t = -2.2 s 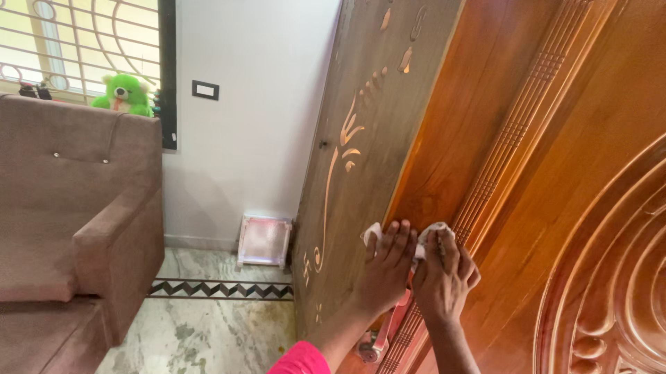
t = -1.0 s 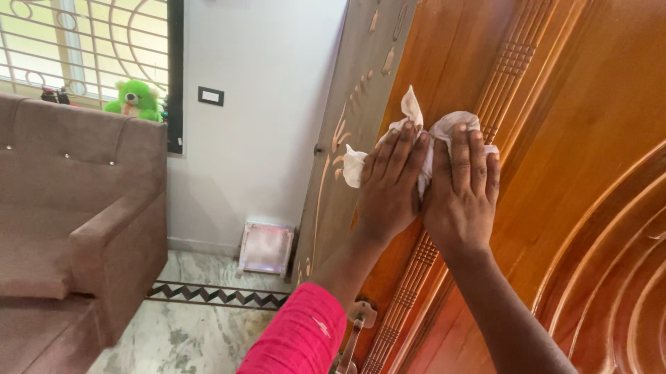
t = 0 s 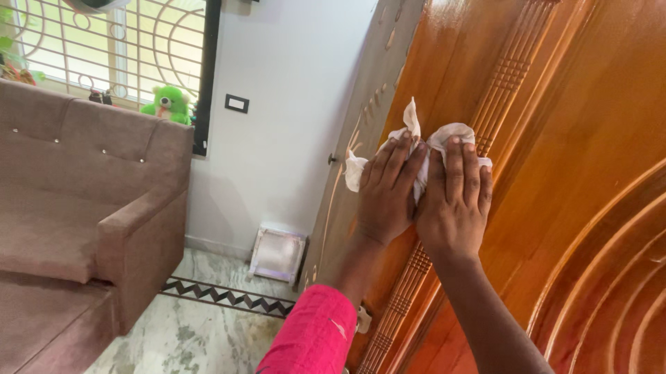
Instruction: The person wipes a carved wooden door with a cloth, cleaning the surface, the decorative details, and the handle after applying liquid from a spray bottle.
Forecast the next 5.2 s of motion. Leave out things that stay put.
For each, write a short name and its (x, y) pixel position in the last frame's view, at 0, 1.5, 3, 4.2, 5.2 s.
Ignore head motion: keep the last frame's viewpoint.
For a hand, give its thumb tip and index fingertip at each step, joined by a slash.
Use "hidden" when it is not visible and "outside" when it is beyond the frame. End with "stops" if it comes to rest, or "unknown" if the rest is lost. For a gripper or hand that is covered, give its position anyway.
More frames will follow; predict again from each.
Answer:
white cleaning cloth: (423, 154) (398, 214) (354, 301) (350, 315) (341, 352)
left hand: (416, 175)/(421, 144) (392, 235)/(393, 222) (346, 315)/(351, 296) (342, 334)/(346, 314) (330, 365)/(336, 340)
right hand: (432, 183)/(438, 150) (409, 237)/(406, 219) (358, 321)/(362, 300) (365, 341)/(361, 317) (348, 368)/(347, 343)

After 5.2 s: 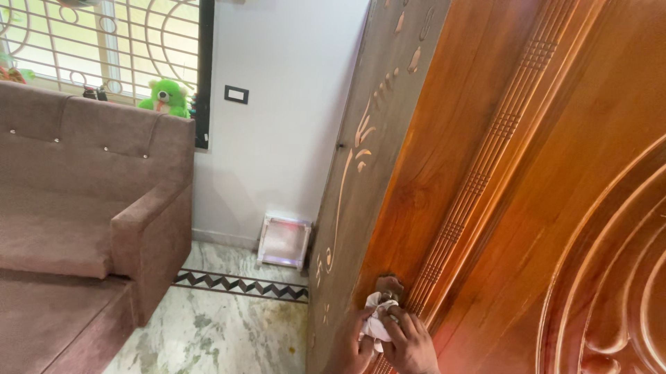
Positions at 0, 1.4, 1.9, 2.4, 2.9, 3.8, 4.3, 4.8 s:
white cleaning cloth: (377, 319) (374, 301) (373, 310) (382, 311) (382, 315) (368, 327) (385, 304) (378, 336)
left hand: (368, 332)/(372, 309) (380, 291)/(371, 279) (379, 298)/(367, 293) (381, 301)/(375, 290) (385, 304)/(375, 294) (368, 325)/(356, 314) (387, 291)/(379, 289) (377, 326)/(369, 318)
right hand: (383, 333)/(382, 311) (376, 303)/(376, 303) (374, 313)/(377, 314) (375, 326)/(379, 312) (375, 326)/(380, 327) (369, 340)/(376, 337) (382, 308)/(384, 311) (371, 338)/(379, 329)

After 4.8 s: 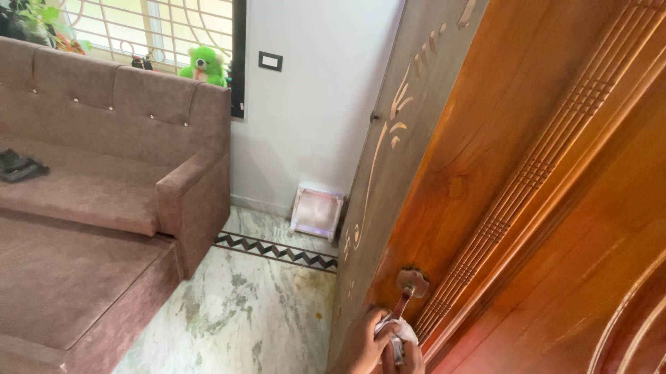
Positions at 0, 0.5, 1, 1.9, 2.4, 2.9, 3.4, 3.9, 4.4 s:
white cleaning cloth: (398, 335) (401, 317) (404, 324) (408, 303) (396, 322) (410, 293) (402, 309) (408, 302) (407, 305)
left hand: (396, 326)/(388, 316) (397, 308)/(391, 305) (401, 315)/(395, 309) (409, 290)/(400, 291) (395, 311)/(388, 306) (406, 283)/(402, 282) (399, 298)/(395, 297) (401, 289)/(399, 287) (401, 295)/(399, 295)
right hand: (389, 334)/(399, 326) (394, 327)/(400, 317) (393, 331)/(397, 322) (402, 308)/(403, 309) (390, 328)/(397, 329) (404, 301)/(403, 297) (395, 316)/(399, 322) (402, 307)/(401, 313) (400, 311)/(402, 321)

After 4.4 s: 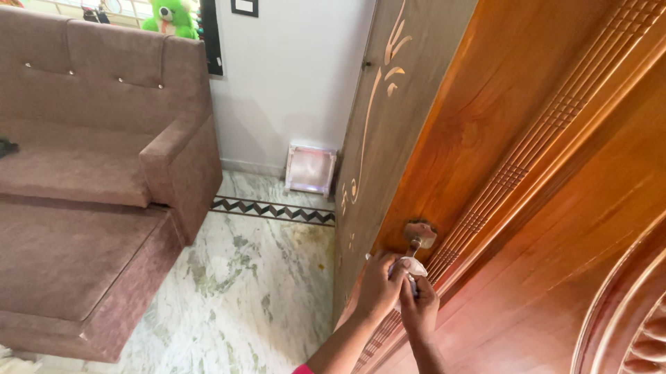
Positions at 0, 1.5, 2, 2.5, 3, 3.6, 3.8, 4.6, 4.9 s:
white cleaning cloth: (411, 271) (402, 271) (401, 282) (402, 276) (404, 267) (399, 270) (396, 273) (395, 276) (402, 270)
left hand: (407, 263)/(404, 262) (407, 257)/(402, 255) (400, 272)/(398, 269) (406, 264)/(404, 267) (405, 254)/(400, 250) (398, 262)/(393, 261) (394, 264)/(389, 264) (395, 269)/(390, 269) (401, 262)/(399, 262)
right hand: (403, 277)/(406, 285) (402, 277)/(400, 269) (399, 292)/(403, 281) (401, 285)/(406, 273) (406, 273)/(408, 261) (401, 281)/(403, 267) (399, 285)/(400, 270) (397, 289)/(401, 274) (402, 280)/(404, 270)

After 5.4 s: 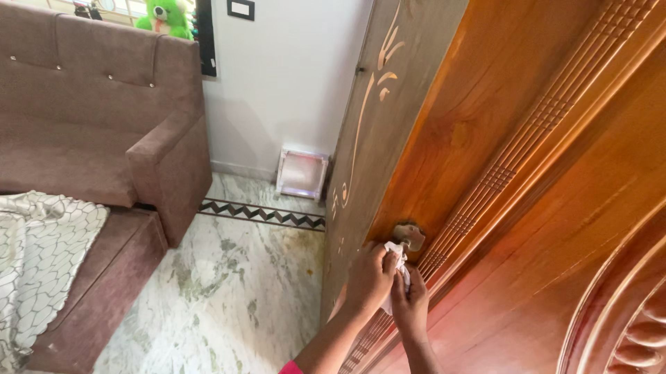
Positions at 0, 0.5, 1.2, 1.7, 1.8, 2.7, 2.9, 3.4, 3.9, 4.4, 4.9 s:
white cleaning cloth: (396, 265) (390, 281) (397, 260) (392, 267) (391, 269) (400, 269) (399, 266) (392, 271) (389, 286) (395, 270) (392, 280)
left hand: (394, 253)/(389, 257) (388, 273)/(380, 276) (395, 251)/(390, 254) (391, 260)/(383, 265) (389, 264)/(383, 267) (382, 259)/(386, 253) (386, 262)/(392, 259) (387, 268)/(386, 281) (381, 286)/(381, 286) (387, 267)/(384, 271) (385, 277)/(384, 280)
right hand: (397, 274)/(395, 270) (391, 293)/(392, 283) (398, 271)/(397, 266) (390, 278)/(391, 269) (389, 283)/(390, 274) (416, 263)/(420, 259) (408, 256)/(412, 248) (401, 267)/(405, 248) (398, 280)/(398, 272) (401, 260)/(403, 255) (398, 270)/(401, 262)

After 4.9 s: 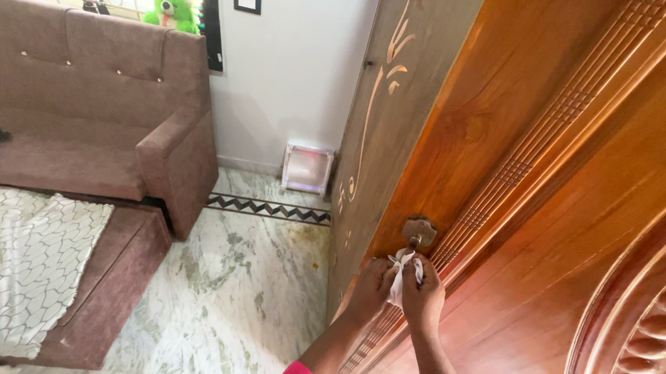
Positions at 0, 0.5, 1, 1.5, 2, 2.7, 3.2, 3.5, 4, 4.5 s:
white cleaning cloth: (403, 273) (393, 283) (393, 280) (391, 276) (380, 274) (388, 299) (411, 278) (403, 288) (401, 286) (403, 279)
left hand: (396, 270)/(394, 273) (387, 281)/(387, 274) (384, 282)/(386, 271) (377, 289)/(377, 270) (379, 294)/(380, 274) (383, 322)/(396, 311) (397, 281)/(394, 271) (389, 274)/(389, 266) (387, 274)/(386, 267) (384, 276)/(389, 267)
right hand: (409, 264)/(412, 256) (400, 282)/(401, 270) (402, 298)/(408, 280) (405, 304)/(413, 288) (388, 301)/(398, 275) (396, 302)/(398, 296) (404, 281)/(407, 273) (386, 294)/(391, 279) (386, 296)/(390, 281) (388, 286)/(398, 269)

